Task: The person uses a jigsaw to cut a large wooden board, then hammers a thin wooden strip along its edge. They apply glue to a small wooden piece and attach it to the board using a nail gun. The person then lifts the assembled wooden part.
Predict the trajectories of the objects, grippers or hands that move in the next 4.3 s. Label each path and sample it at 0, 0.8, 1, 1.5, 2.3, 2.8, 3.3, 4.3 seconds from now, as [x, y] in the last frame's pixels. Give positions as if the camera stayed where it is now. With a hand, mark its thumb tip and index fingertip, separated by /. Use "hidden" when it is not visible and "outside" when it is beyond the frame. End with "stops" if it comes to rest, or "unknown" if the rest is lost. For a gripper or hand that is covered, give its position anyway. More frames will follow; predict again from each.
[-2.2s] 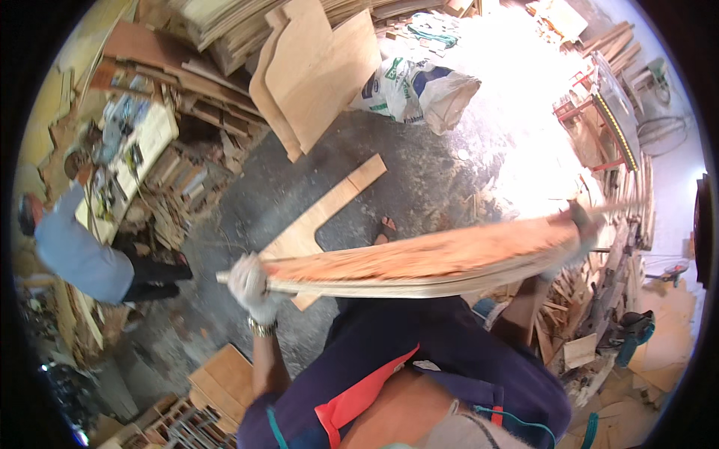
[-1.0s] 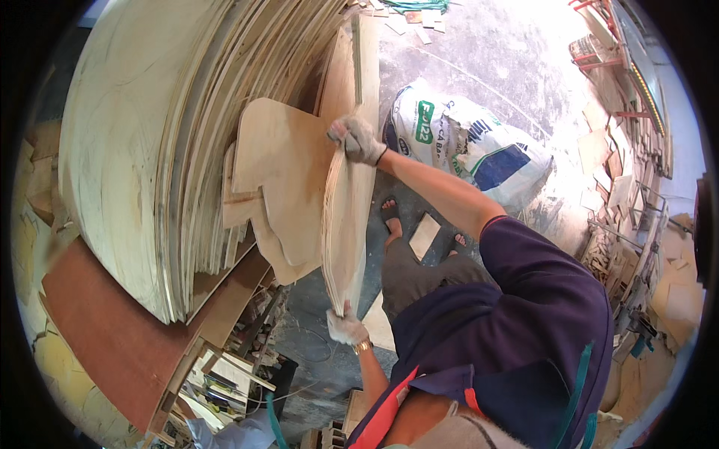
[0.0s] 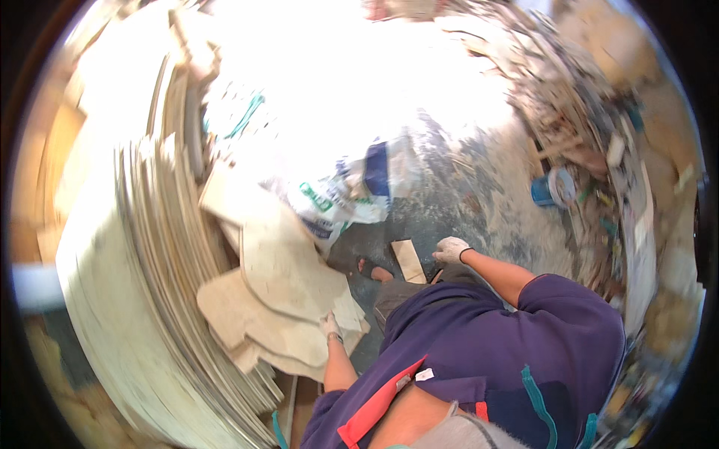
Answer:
left hand: [330, 309]/[330, 315] [454, 232]/[446, 232] [461, 248]/[451, 242] [527, 227]/[521, 219] [607, 233]/[604, 231] [618, 213]/[616, 211] [592, 142]/[590, 146] [626, 230]/[623, 222]
right hand: [434, 257]/[441, 255] [541, 302]/[534, 297] [559, 295]/[552, 292] [602, 282]/[597, 286] [622, 292]/[619, 297] [618, 285]/[614, 290] [613, 298]/[611, 302] [622, 285]/[621, 285]

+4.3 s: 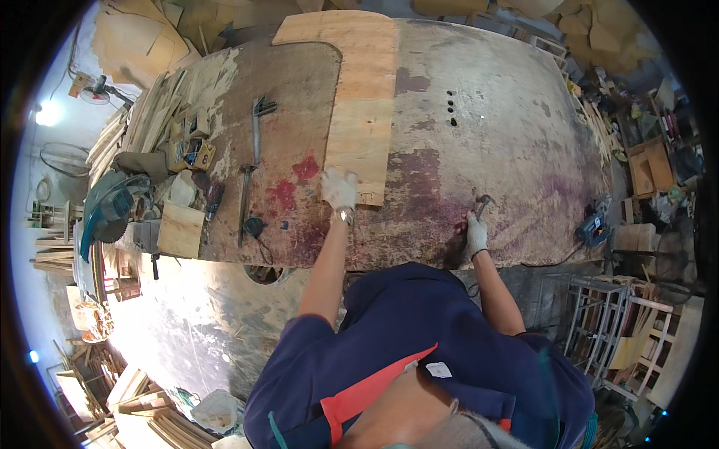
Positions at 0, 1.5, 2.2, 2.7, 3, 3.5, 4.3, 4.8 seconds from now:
claw hammer: [480, 213] [480, 227] [475, 224] [480, 216] [498, 190] [552, 151] [471, 131] [420, 192]
L-shaped tan plywood board: [364, 95] [378, 190] [374, 179] [418, 158] [416, 170] [429, 132] [412, 156] [382, 190]
L-shaped pale plywood template with numbers: hidden hidden hidden [420, 159] [418, 174] [433, 137] [420, 156] [390, 189]
left hand: [352, 169]/[335, 170] [321, 321]/[302, 313] [319, 274]/[304, 274] [337, 293]/[320, 304] [313, 293]/[302, 289] [314, 277]/[296, 281] [321, 278]/[301, 281] [321, 278]/[302, 278]
right hand: [468, 210]/[464, 216] [472, 218]/[467, 224] [470, 214]/[466, 220] [470, 214]/[469, 216] [487, 199]/[485, 197] [556, 147]/[540, 150] [465, 133]/[459, 138] [412, 195]/[415, 198]

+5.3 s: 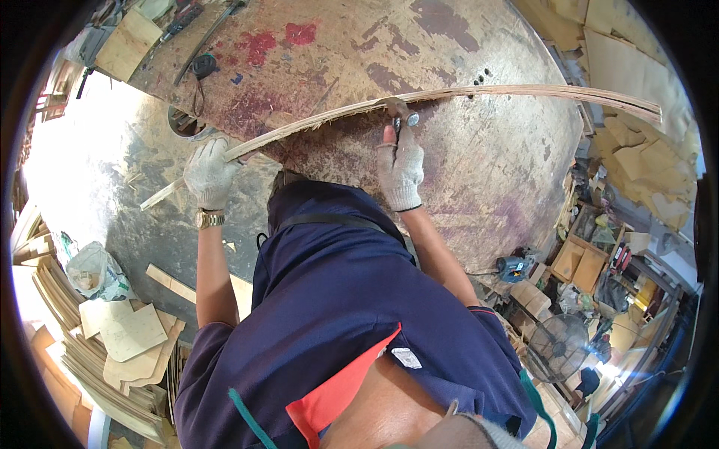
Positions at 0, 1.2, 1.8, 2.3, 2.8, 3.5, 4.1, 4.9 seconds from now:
claw hammer: [397, 131] [371, 128] [371, 117] [464, 99] [476, 89] [462, 83] [441, 76] [466, 78]
L-shaped tan plywood board: [371, 103] [401, 98] [422, 79] [430, 74] [425, 74] [431, 65] [414, 55] [422, 69]
L-shaped pale plywood template with numbers: [373, 108] [403, 107] [425, 92] [430, 89] [427, 89] [432, 82] [413, 82] [424, 86]
left hand: [244, 157]/[223, 147] [357, 140]/[352, 114] [356, 126]/[348, 105] [357, 131]/[349, 102] [357, 127]/[351, 101] [352, 118]/[346, 93] [345, 105]/[337, 80] [361, 121]/[348, 96]
right hand: [387, 128]/[396, 123] [357, 130]/[362, 115] [374, 110]/[359, 112] [452, 95]/[443, 99] [471, 90]/[469, 93] [457, 83]/[458, 91] [437, 72]/[434, 73] [462, 81]/[467, 94]

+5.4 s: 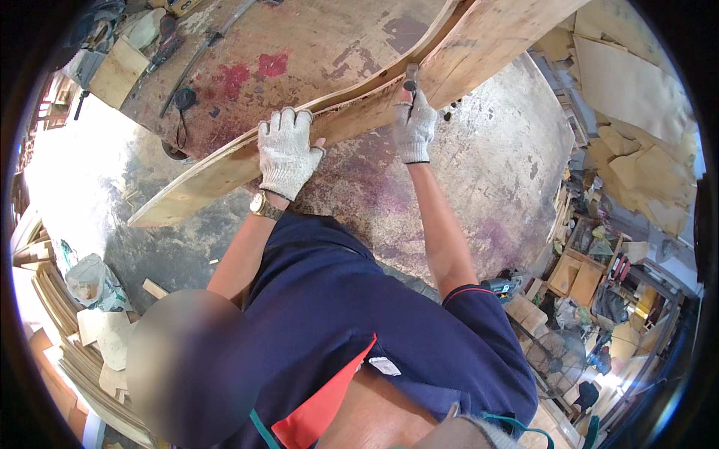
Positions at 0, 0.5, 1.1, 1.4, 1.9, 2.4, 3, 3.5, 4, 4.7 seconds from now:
claw hammer: [410, 95] [422, 114] [446, 123] [455, 142] [453, 137] [453, 140] [438, 149] [438, 149] [407, 138] [439, 144]
L-shaped tan plywood board: [371, 82] [387, 110] [376, 113] [373, 122] [374, 116] [375, 120] [371, 132] [336, 136] [422, 138] [472, 141]
L-shaped pale plywood template with numbers: [376, 109] [390, 117] [393, 120] [389, 130] [385, 129] [394, 136] [384, 135] [361, 133] [427, 124] [468, 125]
left hand: [318, 143]/[303, 119] [329, 166]/[313, 138] [335, 176]/[324, 142] [339, 184]/[330, 151] [337, 177]/[332, 149] [328, 170]/[330, 159] [325, 154]/[317, 146] [179, 207]/[161, 193] [282, 164]/[261, 160] [319, 160]/[295, 154]
right hand: [401, 92]/[404, 96] [415, 114]/[416, 108] [438, 129]/[443, 131] [449, 159]/[458, 165] [446, 148]/[453, 179] [454, 152]/[466, 186] [437, 162]/[434, 179] [439, 152]/[422, 178] [403, 148]/[390, 169] [435, 152]/[429, 163]

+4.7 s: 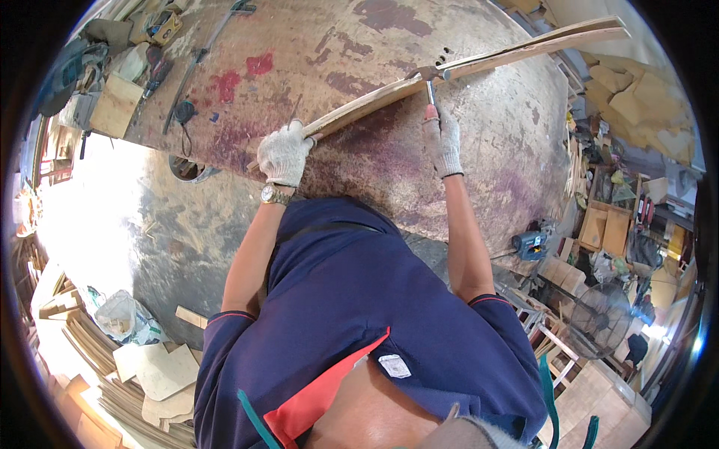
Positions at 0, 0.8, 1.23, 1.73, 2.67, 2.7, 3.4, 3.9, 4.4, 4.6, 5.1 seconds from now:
claw hammer: [431, 99] [427, 104] [414, 105] [398, 105] [405, 126] [406, 127] [436, 151] [433, 154] [408, 155] [402, 153] [434, 153]
L-shaped tan plywood board: [449, 65] [448, 65] [433, 60] [415, 56] [377, 62] stops
L-shaped pale plywood template with numbers: [453, 73] [452, 72] [443, 73] [433, 76] [442, 91] [442, 94] [425, 125] [436, 120] stops
left hand: [321, 137]/[296, 136] [323, 138]/[296, 136] [317, 132]/[290, 133] [308, 132]/[281, 135] [311, 161]/[295, 150] [312, 165]/[298, 155] [329, 204]/[320, 179] [378, 190]/[360, 147] [368, 197]/[356, 152] [368, 196]/[356, 153] [365, 201]/[350, 156]
right hand: [429, 105]/[428, 120] [418, 110]/[417, 123] [405, 109]/[408, 124] [387, 100]/[386, 114] [392, 127]/[393, 145] [394, 131]/[394, 150] [429, 162]/[432, 172] [429, 162]/[428, 166] [407, 165]/[401, 169] [402, 164]/[398, 169] [425, 156]/[422, 161]

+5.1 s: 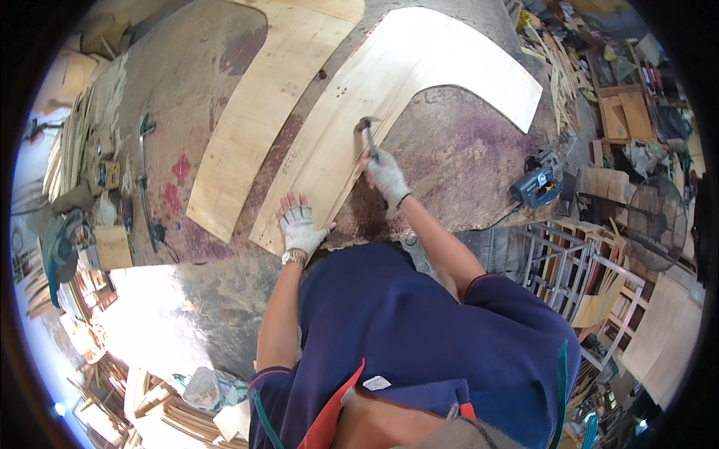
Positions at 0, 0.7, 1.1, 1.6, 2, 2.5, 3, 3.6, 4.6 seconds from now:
claw hammer: [371, 147] [364, 79] outside outside outside outside [316, 98] [276, 164] [137, 192]
left hand: [334, 226]/[299, 193] [338, 236]/[303, 204] [341, 239]/[306, 207] [342, 243]/[310, 209] unknown
right hand: [363, 157]/[364, 162] [360, 85]/[359, 91] outside outside outside [332, 1]/[340, 5] [300, 99]/[308, 111] [279, 181]/[281, 183] [245, 245]/[255, 244]

